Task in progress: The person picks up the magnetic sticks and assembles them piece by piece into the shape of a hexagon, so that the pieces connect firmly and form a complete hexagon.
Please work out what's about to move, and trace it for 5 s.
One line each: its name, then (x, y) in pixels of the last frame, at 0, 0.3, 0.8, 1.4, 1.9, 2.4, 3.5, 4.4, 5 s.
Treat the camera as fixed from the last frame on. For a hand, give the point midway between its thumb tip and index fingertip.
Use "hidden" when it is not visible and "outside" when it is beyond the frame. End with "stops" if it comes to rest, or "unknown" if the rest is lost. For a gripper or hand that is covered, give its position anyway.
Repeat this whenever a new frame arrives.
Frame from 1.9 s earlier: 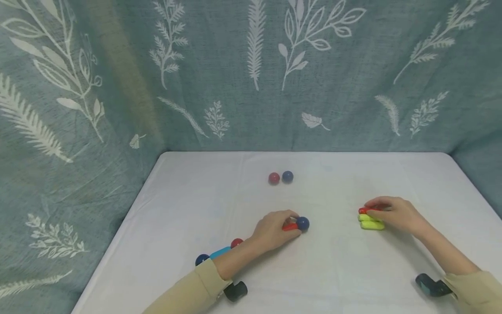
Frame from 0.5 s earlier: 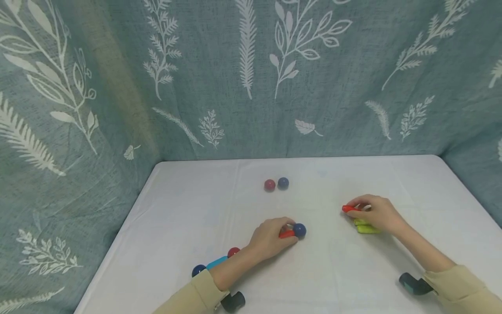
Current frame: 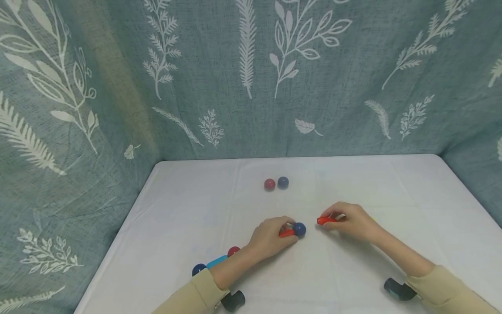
blue magnetic ball: (300, 229) (299, 230) (300, 230) (300, 231) (299, 230) (298, 229) (295, 229) (291, 229) (289, 228)
red magnetic stick: (325, 221) (319, 224) (316, 228) (315, 229) (316, 229) (314, 229) (312, 230) (308, 229) (306, 229)
blue magnetic ball: (283, 182) (283, 182) (283, 182) (283, 182) (283, 182) (283, 182) (283, 182) (283, 182) (301, 196)
left hand: (285, 229) (285, 229) (286, 229) (286, 230) (290, 227) (295, 229) (295, 229) (291, 229) (289, 228)
right hand: (311, 219) (304, 224) (300, 227) (301, 228) (301, 228) (300, 229) (318, 220) (277, 182) (289, 196)

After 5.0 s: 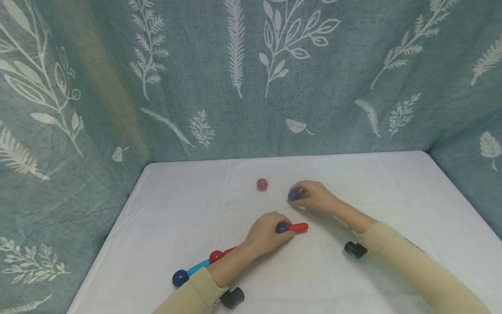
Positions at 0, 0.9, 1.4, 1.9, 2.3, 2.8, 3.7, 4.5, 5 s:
blue magnetic ball: (180, 278) (180, 279) (177, 276) (193, 270) (215, 273) (238, 288) (251, 280) (293, 256) (302, 256)
light blue magnetic stick: (198, 267) (198, 266) (208, 262) (216, 258) (223, 255) (240, 265) (248, 258) (279, 255) (287, 256)
red magnetic ball: (216, 256) (216, 256) (213, 252) (225, 241) (229, 236) (244, 249) hidden hidden hidden
red magnetic stick: (229, 250) (227, 250) (234, 242) (240, 235) (243, 227) (253, 233) hidden (254, 230) (257, 238)
blue magnetic ball: hidden hidden hidden (255, 227) (257, 218) (264, 221) (255, 209) (252, 220) (254, 227)
red magnetic stick: hidden hidden hidden (269, 219) (269, 210) (273, 209) (267, 203) (262, 208) (262, 213)
blue magnetic ball: (282, 228) (280, 224) (276, 222) (283, 212) (282, 202) (282, 199) (280, 196) (271, 197) (269, 201)
red magnetic stick: (298, 228) (296, 223) (292, 220) (298, 209) (296, 202) (296, 199) (294, 200) (285, 197) (283, 199)
blue magnetic ball: (293, 195) (312, 218) (307, 217) (312, 206) (309, 200) (309, 198) (308, 198) (299, 195) (298, 196)
left hand: (281, 227) (279, 223) (273, 220) (220, 241) (218, 249) (242, 234) (254, 246) (272, 254) (284, 247)
right hand: (281, 196) (296, 220) (282, 220) (287, 209) (286, 202) (286, 200) (285, 200) (278, 197) (277, 198)

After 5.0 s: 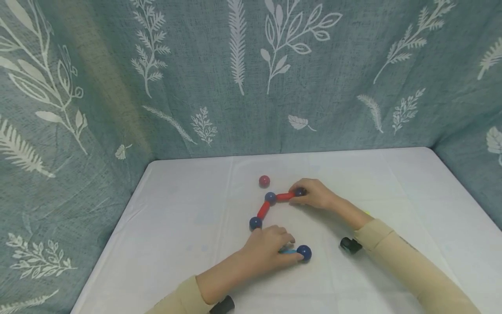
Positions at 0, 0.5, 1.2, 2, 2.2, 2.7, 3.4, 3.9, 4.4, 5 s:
light blue magnetic stick: (289, 253) (287, 257) (287, 257) (287, 257) (287, 257) (287, 262) (287, 268) stops
red magnetic ball: hidden (268, 260) (268, 260) (268, 260) (268, 260) (269, 268) (270, 279) stops
red magnetic stick: (258, 235) (261, 243) (261, 243) (261, 243) (261, 243) (260, 251) (257, 265) stops
blue magnetic ball: (256, 224) (254, 227) (254, 227) (254, 227) (254, 227) (250, 235) (244, 251) stops
red magnetic stick: (264, 210) (262, 213) (261, 216) (258, 220) (257, 221) (255, 224) (247, 232) stops
blue magnetic ball: (300, 193) (301, 194) (297, 195) (293, 194) (293, 195) (289, 198) (276, 201) stops
yellow-green magnetic stick: (364, 214) (364, 214) (364, 214) (340, 207) (320, 203) (304, 201) (289, 203) stops
red magnetic ball: (264, 181) (264, 181) (264, 181) (264, 181) (264, 181) (264, 181) (264, 181) (264, 181) (266, 181) (304, 197)
left hand: (286, 244) (277, 196) (277, 196) (274, 197) (273, 198) (270, 200) stops
right hand: (279, 195) (284, 195) (299, 190) (324, 205) (305, 202) (291, 199) (276, 202) (263, 180) (255, 181) (290, 195)

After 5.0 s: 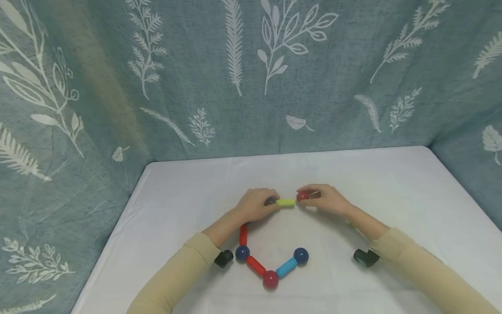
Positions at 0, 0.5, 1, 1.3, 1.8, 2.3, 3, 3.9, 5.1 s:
blue magnetic ball: (301, 256) (301, 256) (301, 256) (301, 256) (301, 256) (301, 256) (303, 259) (298, 242) (308, 240)
light blue magnetic stick: (286, 268) (286, 268) (286, 268) (286, 268) (286, 268) (286, 268) (292, 267) (286, 241) (292, 245)
red magnetic ball: (271, 279) (271, 279) (271, 279) (271, 279) (271, 279) (271, 279) (270, 284) hidden (273, 248)
red magnetic stick: (256, 266) (256, 266) (256, 266) (256, 266) (256, 266) (256, 266) hidden (257, 224) (268, 232)
blue magnetic ball: (242, 253) (242, 253) (242, 253) (242, 253) (242, 253) (242, 253) (242, 253) (253, 211) (264, 216)
red magnetic stick: (243, 235) (243, 235) (243, 235) (243, 235) (243, 235) (243, 235) (243, 235) (262, 200) (266, 199)
blue magnetic ball: hidden hidden hidden hidden hidden hidden (245, 219) (270, 188) (272, 190)
red magnetic stick: hidden hidden hidden hidden hidden hidden (260, 211) (284, 189) (286, 190)
blue magnetic ball: (271, 201) (271, 201) hidden hidden hidden hidden (273, 204) (298, 191) (301, 188)
yellow-green magnetic stick: (285, 202) (286, 203) (289, 202) (292, 204) (293, 203) (293, 204) (289, 206) (308, 200) (308, 190)
red magnetic ball: (303, 197) (301, 201) (301, 202) (302, 205) (302, 204) (303, 205) (305, 205) hidden (321, 213)
yellow-green magnetic stick: (361, 222) (361, 222) (361, 222) (361, 222) (360, 224) (317, 217) (315, 223) stops
left hand: (269, 202) (269, 202) (280, 202) (288, 202) (289, 202) (290, 204) (288, 261) (288, 240) (259, 198)
right hand: (288, 195) (288, 199) (288, 199) (300, 201) (339, 223) (302, 213) (290, 207) (299, 224) (291, 191)

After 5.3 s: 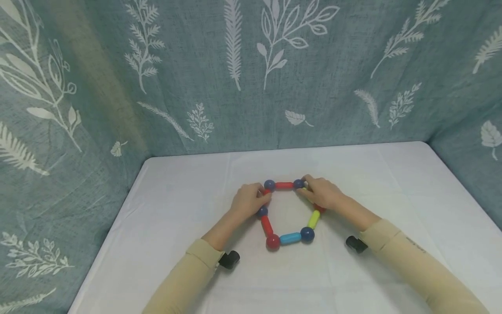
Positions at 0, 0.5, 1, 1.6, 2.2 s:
yellow-green magnetic stick: (307, 186) (306, 195) (310, 197) (308, 189) (311, 193)
left hand: (257, 194) (258, 233) (260, 204) (257, 197) (256, 197)
right hand: (289, 187) (291, 235) (290, 201) (292, 184) (300, 193)

